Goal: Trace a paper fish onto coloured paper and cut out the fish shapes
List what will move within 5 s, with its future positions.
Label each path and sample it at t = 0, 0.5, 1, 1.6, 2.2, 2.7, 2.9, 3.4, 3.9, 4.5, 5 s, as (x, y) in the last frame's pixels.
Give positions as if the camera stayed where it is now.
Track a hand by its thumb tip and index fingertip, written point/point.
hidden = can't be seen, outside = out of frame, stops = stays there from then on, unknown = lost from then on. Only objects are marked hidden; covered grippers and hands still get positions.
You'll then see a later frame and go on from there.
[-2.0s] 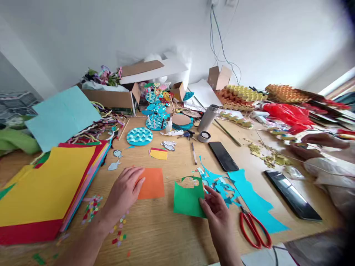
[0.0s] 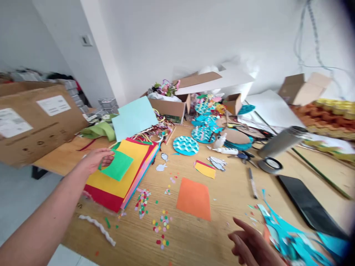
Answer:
orange paper square: (194, 197) (192, 196) (205, 203) (208, 205) stops
black-outlined paper fish template: (165, 157) (165, 157) (165, 157) (165, 157) (165, 157) (166, 157) (165, 157) (177, 155) (220, 181) (223, 180) (223, 182)

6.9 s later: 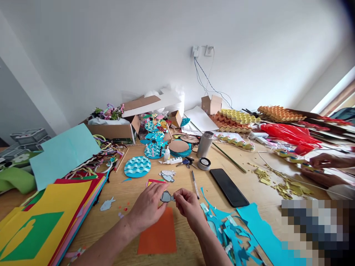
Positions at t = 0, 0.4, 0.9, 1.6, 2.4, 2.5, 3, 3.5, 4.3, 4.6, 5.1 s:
black-outlined paper fish template: (166, 197) (166, 197) (160, 212) (166, 214) (167, 215) (165, 214) stops
left hand: (163, 201)/(171, 184) (162, 203)/(171, 186) (156, 216)/(165, 198) (161, 218)/(171, 202) (161, 217)/(171, 203) (160, 217)/(170, 202) (161, 234)/(165, 223) (163, 234)/(166, 220) stops
right hand: (174, 191)/(177, 199) (173, 192)/(175, 199) (173, 208)/(171, 204) (178, 202)/(171, 202) (177, 204)/(172, 203) (177, 203)/(172, 203) (174, 206)/(169, 206) (176, 206)/(171, 208) stops

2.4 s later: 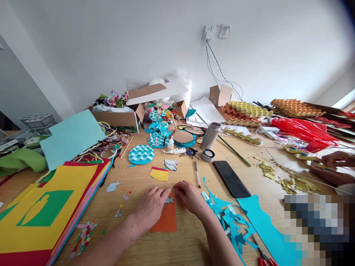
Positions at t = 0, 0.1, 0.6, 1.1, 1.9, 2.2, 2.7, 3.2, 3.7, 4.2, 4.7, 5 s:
left hand: (162, 202)/(172, 190) (162, 202)/(172, 189) (162, 216)/(166, 207) (164, 216)/(167, 205) (164, 217)/(167, 206) (164, 218)/(166, 205) stops
right hand: (178, 191)/(173, 190) (178, 191)/(173, 190) (176, 193)/(171, 193) (177, 193)/(172, 194) (176, 194)/(174, 193) (176, 193)/(174, 196) (177, 193)/(173, 196) (177, 194)/(173, 196) (177, 194)/(173, 195) (175, 196)/(174, 196) stops

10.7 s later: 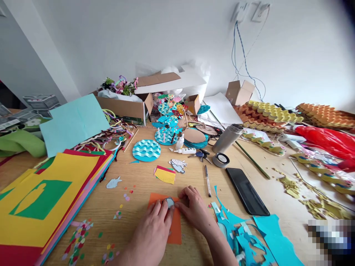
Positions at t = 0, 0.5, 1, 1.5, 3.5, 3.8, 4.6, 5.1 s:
clear ballpoint pen: (207, 181) (207, 181) (207, 181) (207, 181) (216, 183) (207, 184) (191, 191) (188, 193)
right hand: (179, 203)/(182, 203) (180, 203)/(181, 202) (180, 203)/(181, 202) (193, 187)/(189, 185) (219, 184)/(214, 176) (207, 182)/(204, 182) (184, 188)/(184, 191) (178, 190)/(180, 195)

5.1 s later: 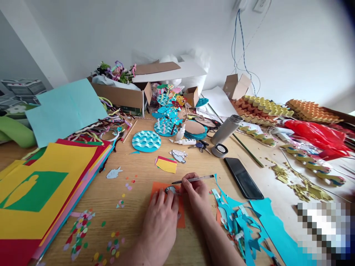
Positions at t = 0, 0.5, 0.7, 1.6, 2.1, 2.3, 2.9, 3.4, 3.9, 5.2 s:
clear ballpoint pen: (193, 180) (190, 180) (190, 179) (190, 177) (185, 175) (182, 172) (180, 175) stops
right hand: (182, 177)/(184, 182) (178, 178)/(180, 183) (179, 177)/(181, 182) (181, 175)/(181, 181) (175, 175)/(176, 181) (173, 173)/(174, 179) (172, 176)/(172, 182) stops

